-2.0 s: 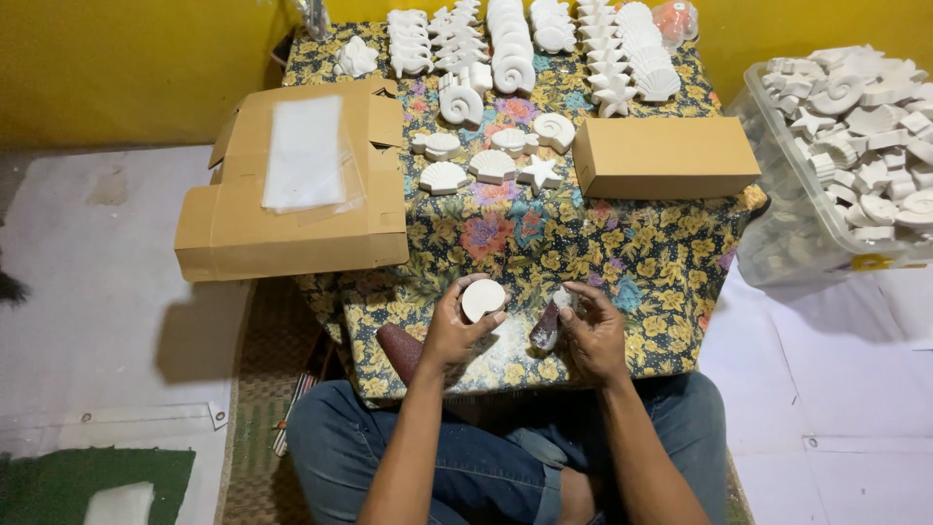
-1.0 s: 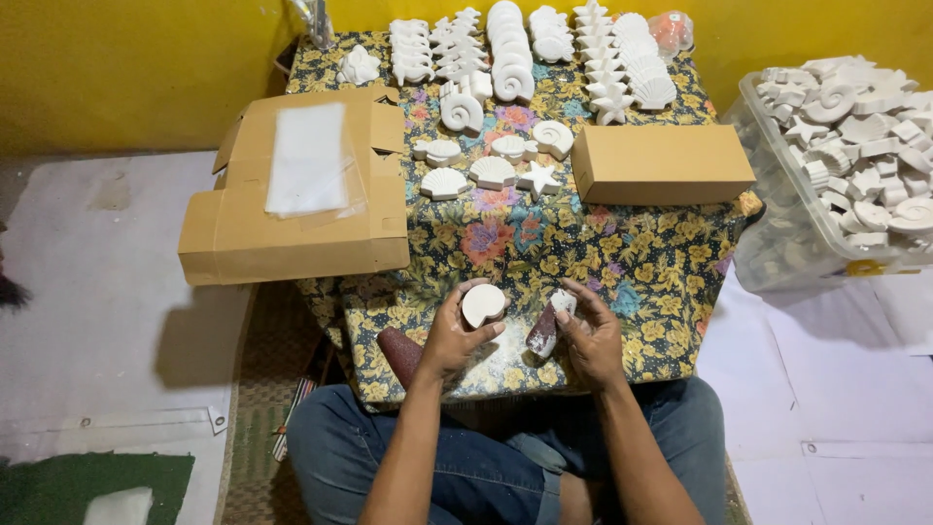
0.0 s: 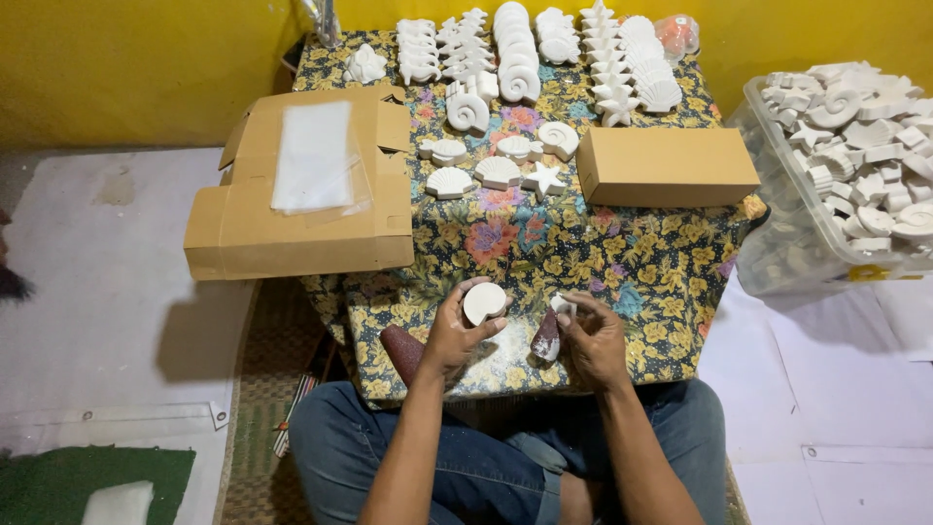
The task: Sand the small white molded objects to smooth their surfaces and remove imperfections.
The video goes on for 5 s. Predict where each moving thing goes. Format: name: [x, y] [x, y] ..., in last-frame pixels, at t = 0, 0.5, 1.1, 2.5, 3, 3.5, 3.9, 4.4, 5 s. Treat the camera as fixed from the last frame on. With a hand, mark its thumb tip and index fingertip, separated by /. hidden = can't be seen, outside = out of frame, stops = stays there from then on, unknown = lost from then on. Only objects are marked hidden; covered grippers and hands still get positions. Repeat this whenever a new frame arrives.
white molded nautilus shell: [484, 303] [484, 303] [483, 302] [469, 307] [463, 306] [469, 303] [469, 303] [475, 300] [481, 304]
left hand: [504, 323]/[487, 281] [501, 321]/[484, 281] [500, 321]/[482, 281] [496, 321]/[483, 289] [483, 310]/[478, 287] [483, 307]/[483, 288] [467, 280]/[483, 286] [496, 308]/[485, 279] [497, 296]/[488, 285]

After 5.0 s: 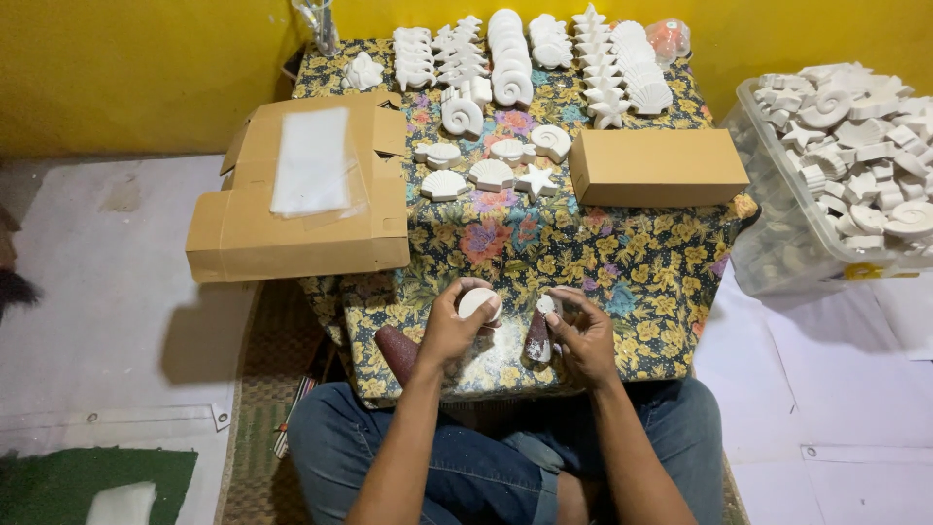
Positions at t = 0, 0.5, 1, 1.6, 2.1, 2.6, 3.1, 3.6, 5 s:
left hand: [495, 297]/[487, 287] [504, 320]/[483, 283] [506, 327]/[483, 279] [498, 326]/[481, 279] [507, 314]/[488, 280] [486, 287]/[492, 281] [499, 296]/[490, 281] [492, 293]/[491, 281] [468, 300]/[483, 289]

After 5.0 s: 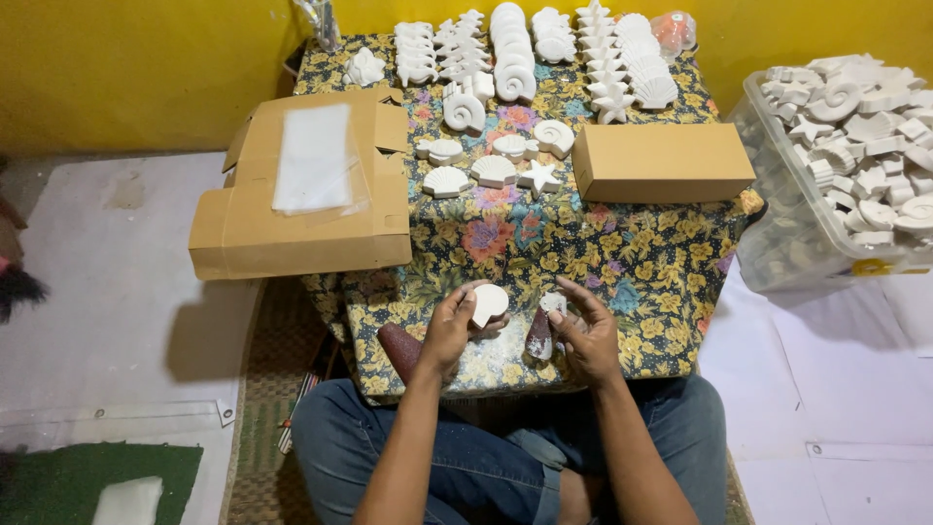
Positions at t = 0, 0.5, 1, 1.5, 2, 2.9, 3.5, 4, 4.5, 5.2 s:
white molded nautilus shell: [488, 303] [488, 301] [491, 303] [490, 301] [490, 303] [485, 309] [496, 319] [501, 318] [511, 317] [514, 317]
dusty maroon sandpaper piece: [544, 327] [544, 327] [543, 328] [544, 328] [543, 326] [565, 306] [564, 309] [567, 310] [540, 319] [563, 306]
left hand: [469, 296]/[485, 285] [488, 311]/[483, 281] [472, 301]/[480, 283] [488, 317]/[483, 283] [502, 339]/[483, 284] [454, 288]/[509, 310] [503, 318]/[512, 300] [507, 334]/[512, 308] [515, 332]/[520, 302] [515, 337]/[520, 302]
right hand: [553, 314]/[564, 279] [552, 314]/[563, 279] [551, 315]/[561, 282] [551, 317]/[561, 283] [553, 312]/[560, 284] [588, 294]/[585, 292] [587, 296]/[584, 289] [558, 311]/[588, 269] [533, 319]/[533, 320] [570, 305]/[573, 303]

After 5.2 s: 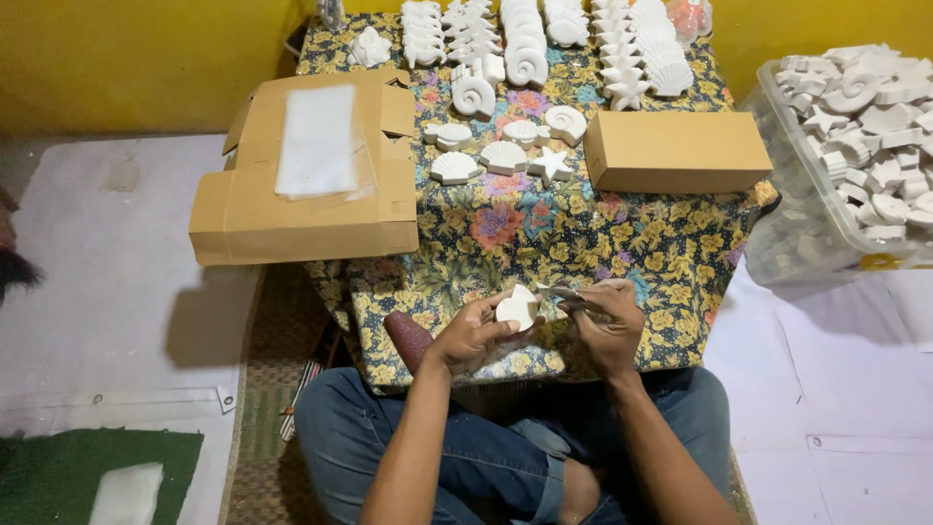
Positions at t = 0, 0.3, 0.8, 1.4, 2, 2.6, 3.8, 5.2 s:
dusty maroon sandpaper piece: [566, 298] [589, 298] [577, 333] [581, 307] [578, 301] [560, 304] [560, 309] [556, 300]
left hand: [517, 328]/[521, 293] [520, 330]/[518, 295] [522, 327]/[516, 290] [521, 326]/[517, 294] [534, 329]/[525, 289] stops
right hand: [572, 296]/[576, 294] [564, 311]/[606, 321] [552, 332]/[555, 323] [602, 287]/[573, 292] [562, 299]/[570, 285] [541, 302]/[554, 295] [541, 308]/[557, 308] [539, 295]/[562, 298]

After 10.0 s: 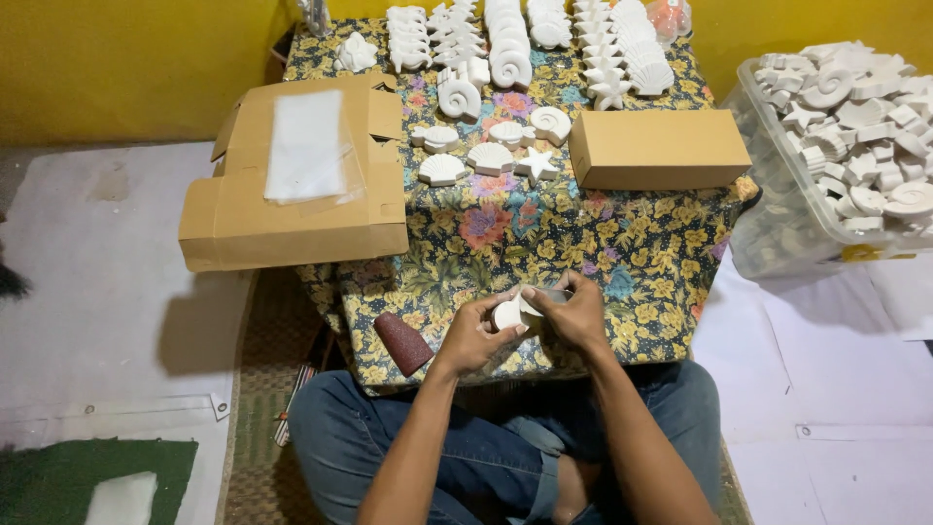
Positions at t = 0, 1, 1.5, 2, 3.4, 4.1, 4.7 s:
left hand: [522, 334]/[513, 293] [520, 333]/[512, 294] [520, 335]/[512, 296] [521, 335]/[513, 295] [520, 336]/[516, 298] [519, 325]/[515, 288] [497, 301]/[515, 300]
right hand: [526, 292]/[550, 299] [514, 304]/[540, 304] [522, 295]/[546, 302] [520, 310]/[546, 313] [517, 301]/[544, 302] [552, 282]/[556, 280] [559, 281]/[556, 277]

